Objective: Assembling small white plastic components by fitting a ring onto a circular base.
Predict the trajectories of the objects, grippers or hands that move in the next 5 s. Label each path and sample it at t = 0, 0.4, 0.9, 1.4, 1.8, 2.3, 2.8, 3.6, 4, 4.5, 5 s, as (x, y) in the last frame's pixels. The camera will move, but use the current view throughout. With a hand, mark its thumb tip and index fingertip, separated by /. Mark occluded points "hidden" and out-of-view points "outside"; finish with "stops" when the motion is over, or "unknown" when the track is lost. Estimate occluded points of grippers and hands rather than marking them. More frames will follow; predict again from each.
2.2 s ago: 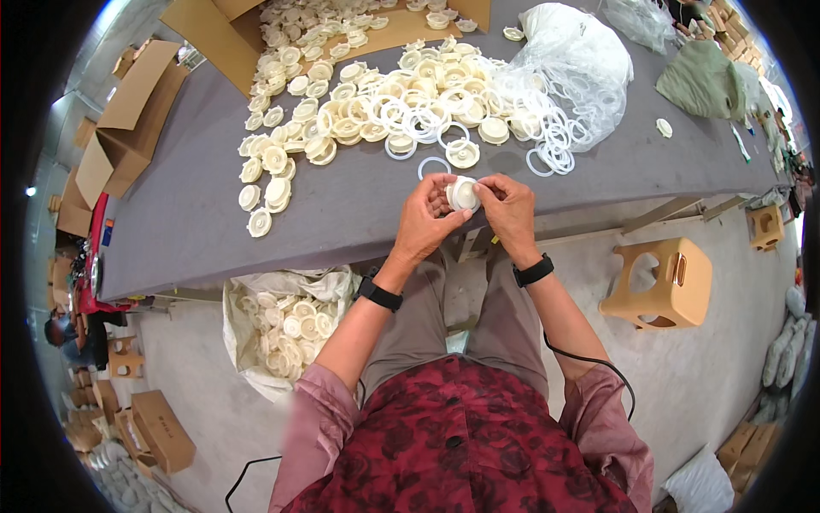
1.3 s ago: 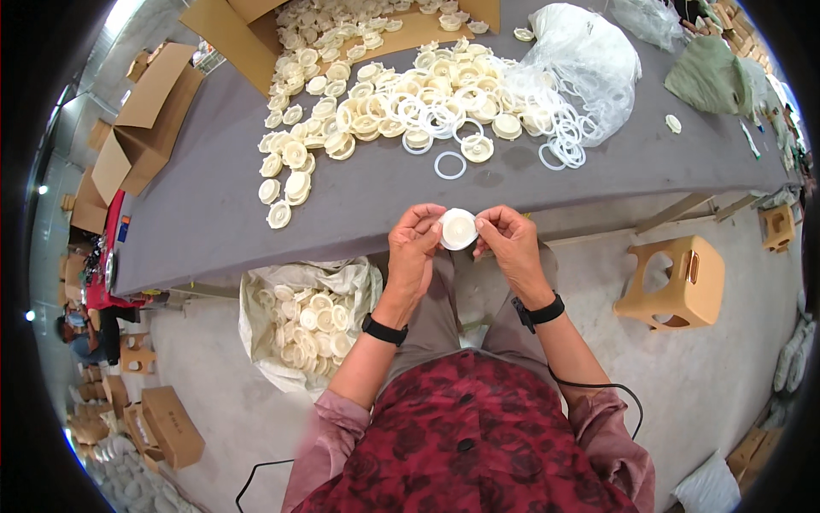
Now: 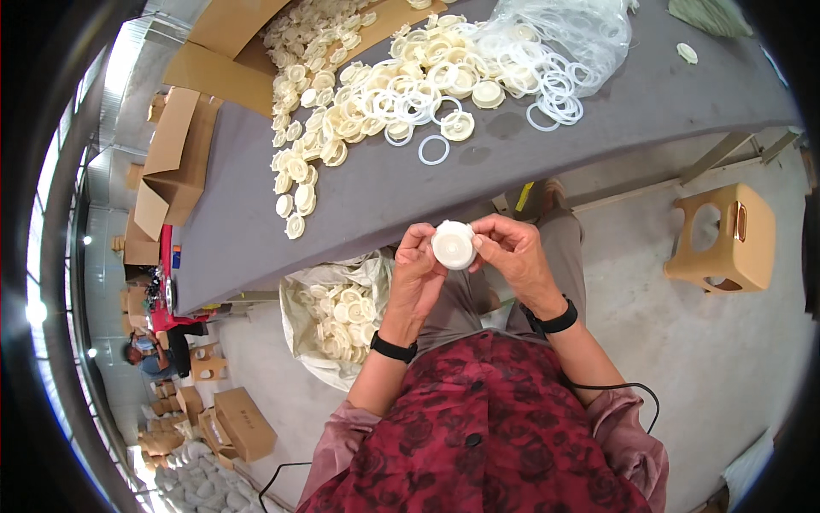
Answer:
white round plastic base with ring: (454, 245) (470, 230) (473, 234) (451, 247) (452, 251) (451, 249) (452, 259) (459, 269) (462, 265) (455, 279) (456, 262)
left hand: (432, 252)/(429, 230) (448, 242)/(445, 218) (453, 248)/(448, 221) (435, 262)/(427, 241) (433, 263)/(428, 244) (433, 262)/(430, 238) (430, 261)/(437, 233) (457, 272)/(457, 242) (447, 266)/(450, 257) (453, 274)/(453, 273) (439, 264)/(443, 247)
right hand: (473, 244)/(466, 234) (487, 241)/(481, 221) (505, 226)/(494, 222) (472, 255)/(477, 241) (471, 254)/(473, 254) (469, 249)/(469, 240) (475, 258)/(472, 255) (469, 266)/(466, 258) (480, 255)/(477, 250) (463, 274)/(461, 264) (475, 262)/(472, 259)

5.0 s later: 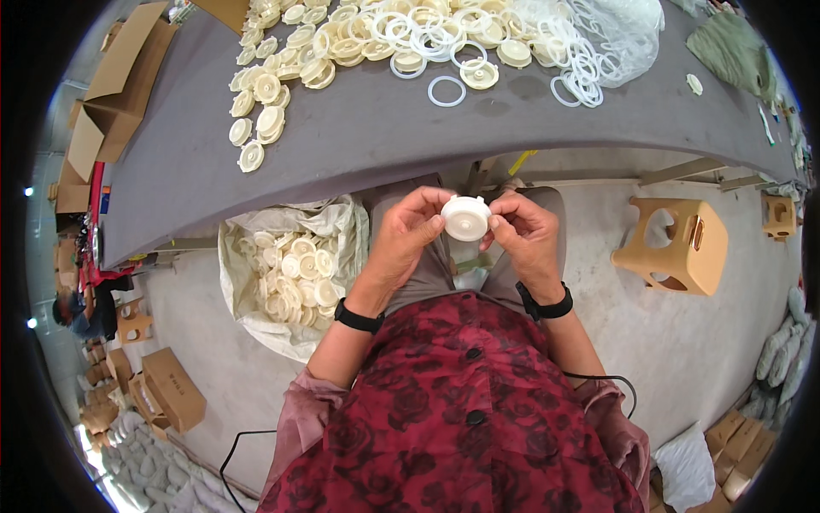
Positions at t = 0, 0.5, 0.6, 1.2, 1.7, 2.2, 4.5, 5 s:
white round plastic base with ring: (465, 218) (453, 242) (455, 245) (465, 226) (458, 243) (454, 241) (449, 215) (322, 216)
left hand: (448, 218)/(450, 199) (440, 232)/(445, 230) (443, 236)/(449, 233) (447, 222)/(451, 210) (446, 242)/(447, 241) (454, 228)/(455, 229) (426, 220)/(443, 195) (297, 235)/(315, 188)
right hand: (486, 220)/(483, 217) (477, 237)/(470, 223) (476, 238)/(469, 225) (488, 222)/(482, 212) (476, 235)/(471, 232) (467, 236)/(462, 225) (467, 234)/(466, 200) (491, 219)/(481, 205)

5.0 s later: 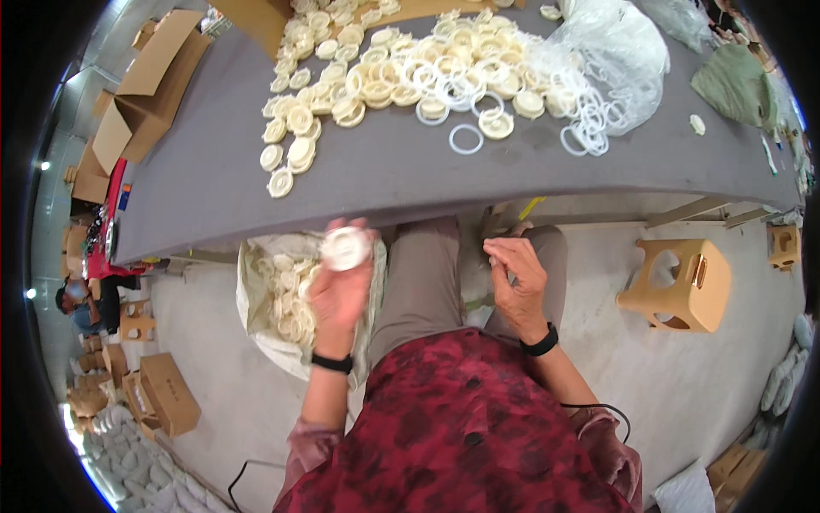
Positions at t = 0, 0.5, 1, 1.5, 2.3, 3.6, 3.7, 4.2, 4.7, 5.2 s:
cream round plastic base: (496, 124) (496, 124) (506, 131) (509, 139) (471, 201) (462, 211) (462, 211) (463, 211) (459, 245) (453, 252)
thin translucent white ring: (465, 139) (465, 139) (466, 140) (473, 173) (473, 202) (461, 213) (462, 213) (462, 214) (459, 245) (453, 252)
left hand: (321, 262)/(339, 220) (384, 256)/(408, 237) (465, 156)/(464, 152) (461, 155)/(462, 161) (453, 185)/(449, 184) (453, 222)/(452, 196) (455, 222)/(452, 195) (452, 227)/(449, 192) (435, 239)/(445, 221) (451, 245)/(456, 231)
right hand: (499, 260)/(491, 247) (513, 141)/(509, 132) (520, 146)/(522, 142) (519, 148)/(516, 146) (492, 202)/(480, 184) (488, 213)/(479, 195) (487, 213)/(479, 196) (488, 216)/(479, 197) (481, 240)/(476, 234) (472, 247)/(464, 235)

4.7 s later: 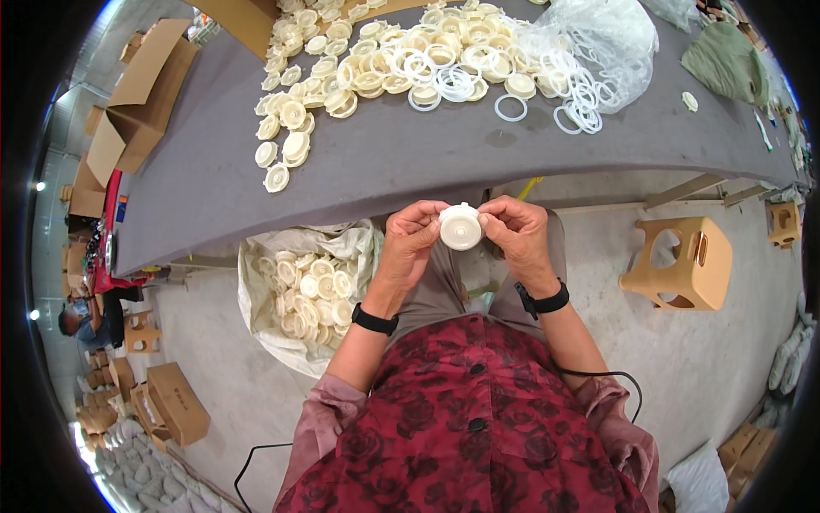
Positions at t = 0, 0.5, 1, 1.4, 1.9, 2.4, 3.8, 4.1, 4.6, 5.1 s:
cream round plastic base: (460, 226) (454, 232) (460, 216) (457, 231) (458, 226) (467, 215) (459, 256) (465, 241) (459, 247) hidden
thin translucent white ring: (460, 226) (454, 232) (460, 216) (457, 231) (458, 226) (467, 215) (459, 256) (465, 241) (459, 247) hidden
left hand: (435, 221)/(445, 204) (452, 226)/(456, 213) (450, 226)/(447, 199) (446, 238)/(455, 211) (451, 230)/(451, 208) (451, 230)/(449, 208) (451, 250)/(447, 249) (451, 239)/(450, 241) (448, 245)/(444, 247) (310, 274)/(300, 266)
right hand: (481, 220)/(476, 214) (473, 227)/(465, 216) (484, 216)/(479, 209) (478, 225)/(470, 214) (478, 219)/(469, 210) (495, 209)/(483, 202) (472, 249)/(469, 243) (473, 239)/(468, 223) (465, 259)/(458, 240) (507, 142)/(505, 125)

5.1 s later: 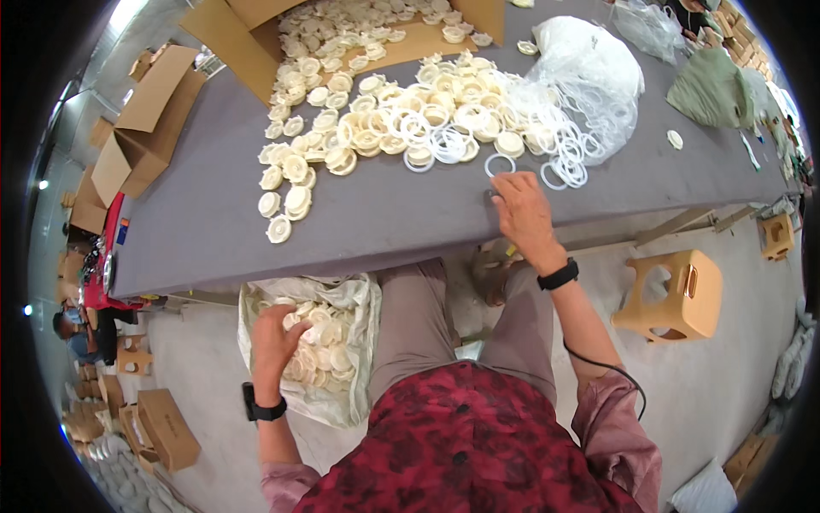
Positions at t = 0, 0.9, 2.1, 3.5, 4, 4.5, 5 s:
cream round plastic base: (509, 144) (512, 152) (460, 214) (466, 236) (471, 269) (469, 280) (459, 279)
thin translucent white ring: (500, 165) (527, 180) (496, 197) (466, 237) (471, 269) (469, 280) (459, 279)
left hand: (311, 322)/(301, 314) (502, 175)/(507, 151) (456, 214)/(458, 209) (451, 246)/(462, 236) (457, 268)/(463, 269) (450, 269)/(461, 275) (436, 267)/(451, 269)
right hand: (496, 202)/(494, 186) (526, 191)/(527, 189) (513, 196)/(509, 196) (475, 254)/(481, 232) (480, 265)/(480, 250) (484, 258)/(480, 253) (477, 280)/(469, 262)

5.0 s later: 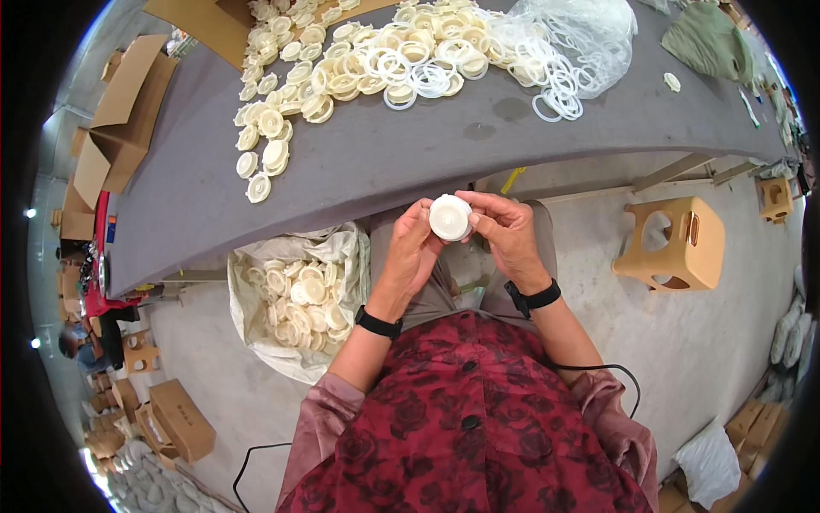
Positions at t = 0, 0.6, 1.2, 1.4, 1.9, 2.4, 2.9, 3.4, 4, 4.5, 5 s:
cream round plastic base: (450, 217) (448, 240) (462, 217) (453, 227) (446, 243) (453, 213) (446, 214) (396, 257) hidden hidden hidden
thin translucent white ring: (450, 217) (448, 240) (462, 217) (453, 227) (446, 243) (453, 213) (446, 214) (396, 257) hidden hidden hidden
pile of cream bases and rings: (404, 58) (404, 58) (404, 58) (404, 58) (404, 58) (404, 58) (404, 58) (404, 58) (386, 57) (401, 71) (405, 90)
left hand: (423, 207)/(440, 208) (444, 228)/(441, 232) (444, 230)/(443, 212) (435, 230)/(436, 218) (444, 236)/(446, 234) (452, 234)/(451, 190) (455, 230)/(436, 187) (374, 255)/(383, 249) (360, 106)/(335, 73) (413, 89)/(383, 61) (334, 87)/(306, 75)
right hand: (470, 217)/(460, 199) (464, 228)/(457, 224) (486, 209)/(478, 207) (475, 219)/(470, 214) (460, 236)/(453, 226) (478, 202)/(467, 200) (475, 211)/(468, 204) (455, 208)/(447, 203) (415, 48)/(422, 17) (405, 78)/(388, 46) (441, 96)/(422, 63)

